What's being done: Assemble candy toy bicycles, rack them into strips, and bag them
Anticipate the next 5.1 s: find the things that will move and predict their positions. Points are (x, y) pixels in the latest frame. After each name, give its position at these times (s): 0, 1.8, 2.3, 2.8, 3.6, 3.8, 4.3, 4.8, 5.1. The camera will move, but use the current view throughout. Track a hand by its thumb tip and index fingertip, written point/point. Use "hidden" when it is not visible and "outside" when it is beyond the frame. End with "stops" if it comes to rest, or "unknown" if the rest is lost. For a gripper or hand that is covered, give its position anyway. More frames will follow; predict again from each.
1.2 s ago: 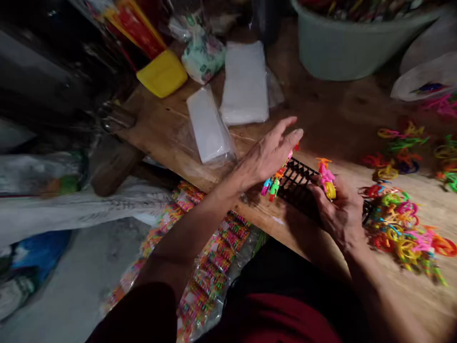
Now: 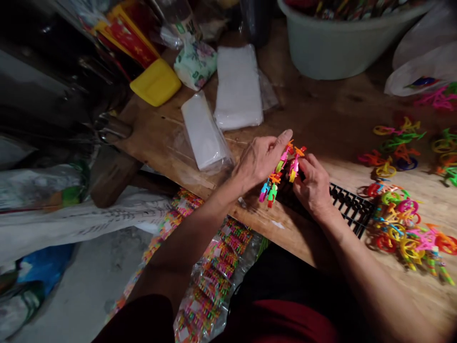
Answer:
black plastic rack: (334, 202) (331, 209) (331, 208) (335, 208) (317, 196) (337, 203) (456, 232) (373, 224) (423, 260)
pink toy bicycle with candy: (295, 166) (290, 158) (289, 155) (297, 159) (296, 156) (316, 158) (447, 186) (363, 173) (374, 186)
pink toy bicycle with candy: (427, 240) (427, 240) (427, 240) (427, 240) (427, 240) outside outside (455, 251) (370, 226)
left hand: (294, 132)/(287, 157) (294, 135)/(302, 144) (293, 168)/(294, 153) (308, 169)/(297, 119) (356, 246)/(386, 247) (386, 269)/(412, 272) outside (358, 187)/(367, 161) (371, 193)/(374, 173)
right hand: (297, 171)/(292, 174) (290, 168)/(287, 166) (289, 168)/(286, 165) (407, 244)/(387, 226) (452, 259)/(440, 247) outside/(452, 237) outside (422, 251)/(412, 251) (359, 227)/(348, 227)

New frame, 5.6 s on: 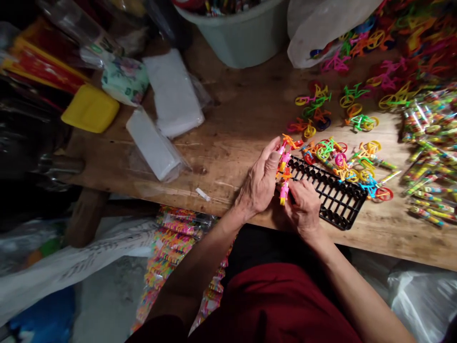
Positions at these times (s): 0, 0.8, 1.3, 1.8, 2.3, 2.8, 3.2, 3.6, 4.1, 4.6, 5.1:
black plastic rack: (323, 192) (317, 191) (306, 191) (315, 192) (320, 189) (337, 201) (337, 201) (335, 201) (322, 195) (311, 190) (314, 189)
pink toy bicycle with candy: (286, 156) (283, 154) (277, 151) (281, 154) (282, 161) (284, 159) (283, 155) hidden hidden hidden hidden
pink toy bicycle with candy: (284, 190) (273, 182) (262, 179) (272, 185) (272, 190) (274, 189) (274, 191) (275, 194) (274, 194) (273, 193) (277, 195)
yellow toy bicycle with candy: (366, 152) (366, 152) (362, 154) (380, 165) (308, 184) (302, 168) (297, 170) (291, 169) (292, 168) (284, 167) (284, 169)
blue toy bicycle with candy: (371, 188) (371, 188) (371, 188) (371, 188) (371, 188) (371, 188) (371, 188) (371, 188) (371, 188) (371, 188) (366, 174)
left hand: (276, 151)/(283, 138) (279, 180)/(272, 156) (276, 179)/(263, 147) (277, 189)/(266, 148) (279, 194)/(270, 155) (280, 194)/(270, 154) (283, 166)/(277, 126) (302, 138)/(311, 145) unknown
right hand: (286, 191)/(279, 189) (279, 189)/(273, 191) (382, 162)/(374, 159) (351, 176)/(357, 172) (306, 192)/(301, 186) (302, 172)/(295, 171) (300, 173)/(295, 178) (296, 168)/(291, 174) (296, 167)/(288, 173) (391, 183)/(377, 170) (377, 191)/(372, 186)

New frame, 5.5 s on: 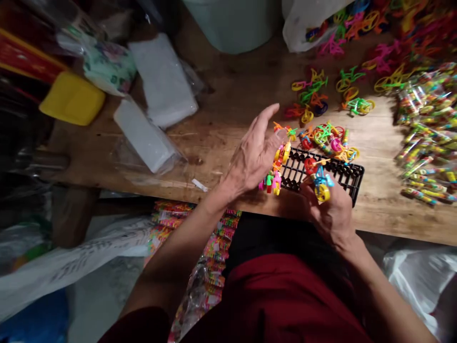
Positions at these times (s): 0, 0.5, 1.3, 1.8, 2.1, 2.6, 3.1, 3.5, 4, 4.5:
black plastic rack: (314, 173) (323, 175) (317, 176) (318, 176) (318, 177) (316, 178) (345, 182) (343, 179) stops
pink toy bicycle with candy: hidden (279, 142) hidden hidden hidden hidden hidden hidden (281, 152) (282, 152)
blue toy bicycle with candy: (321, 181) (295, 181) (286, 173) (286, 176) (286, 178) (285, 182) stops
yellow toy bicycle with magenta wheel and candy: (340, 149) (340, 149) (340, 149) (337, 145) (355, 142) (355, 166) (312, 151) (304, 150) (298, 153) (296, 152)
left hand: (287, 130)/(288, 102) (282, 146)/(284, 118) (299, 164)/(295, 115) (285, 164)/(300, 117) (288, 164)/(302, 118) (311, 141)/(307, 112) (303, 129)/(300, 140) (304, 127)/(308, 128) (298, 115)/(296, 134) (306, 116)/(304, 125)
right hand: (307, 187)/(308, 182) (292, 185)/(286, 184) (287, 184)/(280, 185) (346, 147)/(338, 139) (362, 147)/(356, 147) (340, 171)/(346, 171) (305, 156)/(302, 159) (301, 156)/(299, 161) (301, 158)/(298, 166) (300, 160)/(294, 165)

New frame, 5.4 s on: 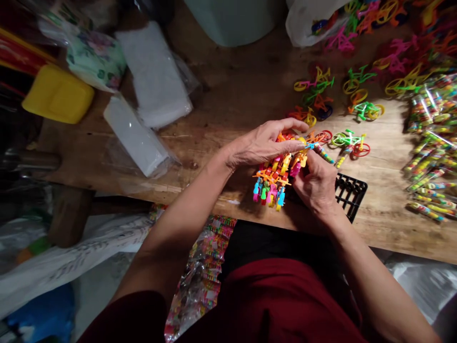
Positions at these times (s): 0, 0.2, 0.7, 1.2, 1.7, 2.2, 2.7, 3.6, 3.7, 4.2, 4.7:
black plastic rack: (343, 194) (344, 195) (340, 195) (311, 191) (313, 183) (331, 186) (325, 187) (331, 189) (326, 191) (326, 189) (312, 188)
yellow toy bicycle with magenta wheel and candy: (298, 163) (297, 163) (295, 163) (299, 161) (294, 151) (296, 156) (292, 156) (294, 165) (294, 166) (299, 160) (302, 146)
orange toy bicycle with red wheels and candy: (320, 142) (320, 142) (320, 142) (317, 145) (348, 160) (320, 198) (295, 197) (297, 182) (293, 183) (292, 190) (292, 198)
green toy bicycle with candy: (348, 142) (348, 142) (348, 142) (348, 142) (348, 142) (348, 142) (348, 142) (348, 142) (348, 142) (360, 139) (332, 169)
left hand: (306, 146)/(312, 133) (309, 144)/(317, 133) (312, 140)/(305, 150) (312, 161)/(315, 133) (298, 152)/(310, 140) (301, 171)/(309, 135) (296, 165)/(308, 132) (298, 176)/(312, 131) (294, 177)/(310, 132) (294, 177)/(310, 131) (312, 157)/(310, 122)
right hand: (300, 165)/(300, 171) (297, 166)/(294, 168) (294, 166)/(287, 158) (324, 153)/(325, 151) (338, 174)/(341, 172) (307, 201)/(303, 198) (297, 199)/(293, 198) (289, 196)/(283, 196) (297, 195)/(289, 195) (361, 151)/(364, 157) (321, 172)/(318, 174)

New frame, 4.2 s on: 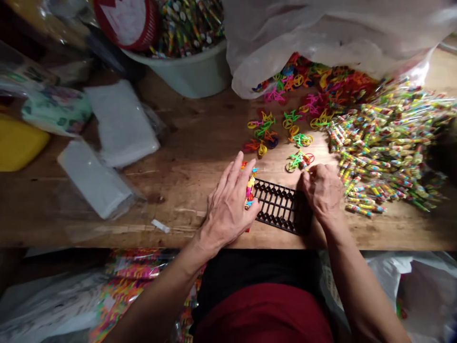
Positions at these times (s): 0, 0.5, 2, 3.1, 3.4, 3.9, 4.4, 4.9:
black plastic rack: (277, 206) (265, 207) (273, 210) (270, 201) (253, 195) (240, 192) (191, 176) (191, 176)
pink toy bicycle with candy: hidden hidden (229, 220) (227, 223) (210, 218) (194, 199) (133, 180) (133, 180)
blue toy bicycle with candy: hidden (241, 218) (236, 223) (235, 224) (217, 218) (201, 199) (140, 181) (140, 181)
yellow toy bicycle with magenta wheel and candy: (251, 185) (250, 172) (247, 184) (241, 188) (221, 183) (209, 166) (154, 153) (154, 153)
orange toy bicycle with red wheels and candy: (249, 211) (247, 218) (244, 221) (241, 220) (224, 214) (208, 200) (150, 184) (150, 184)
green toy bicycle with candy: (298, 162) (279, 188) (255, 192) (246, 196) (228, 187) (218, 174) (161, 155) (161, 155)
orange toy bicycle with yellow and pink wheels: (256, 147) (256, 147) (256, 147) (256, 147) (256, 147) (256, 147) (262, 172) (285, 198)
green toy bicycle with yellow wheels: (262, 124) (262, 124) (262, 124) (262, 124) (265, 134) (285, 146) (291, 153) (291, 153)
left hand: (250, 200)/(254, 162) (256, 182)/(253, 155) (251, 180)/(262, 161) (246, 175)/(254, 172) (225, 169)/(232, 164) (218, 162)/(224, 159) (241, 187)/(252, 162) (291, 203)/(289, 194)
right hand: (303, 171)/(308, 175) (274, 192)/(273, 194) (268, 190)/(261, 179) (273, 136)/(265, 132) (274, 144)/(263, 136) (291, 155)/(286, 152) (272, 171)/(261, 166) (287, 200)/(278, 186)

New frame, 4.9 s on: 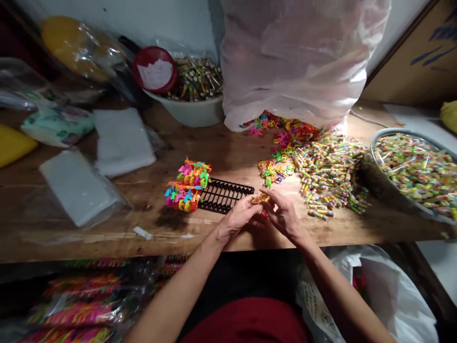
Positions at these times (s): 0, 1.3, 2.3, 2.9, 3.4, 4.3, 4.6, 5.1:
orange toy bicycle with yellow and pink wheels: (261, 201) (238, 188) (266, 209) (264, 209) (262, 212) (245, 209) stops
wrapped candy stick: hidden (292, 158) (269, 205) (271, 205) (260, 208) (254, 207) stops
green toy bicycle with yellow wheels: (268, 170) (268, 170) (268, 170) (268, 170) (268, 170) (268, 170) (268, 170) (257, 168)
left hand: (266, 205)/(265, 200) (244, 186)/(241, 187) (262, 210)/(268, 208) (262, 207)/(266, 207) (261, 213)/(264, 213) (245, 202)/(241, 208) (260, 173)/(264, 172) (252, 166)/(252, 166)
right hand: (263, 203)/(257, 193) (286, 168)/(287, 170) (272, 210)/(272, 205) (269, 206)/(269, 204) (268, 213)/(267, 212) (271, 209)/(269, 200) (297, 183)/(293, 182) (286, 178)/(285, 175)

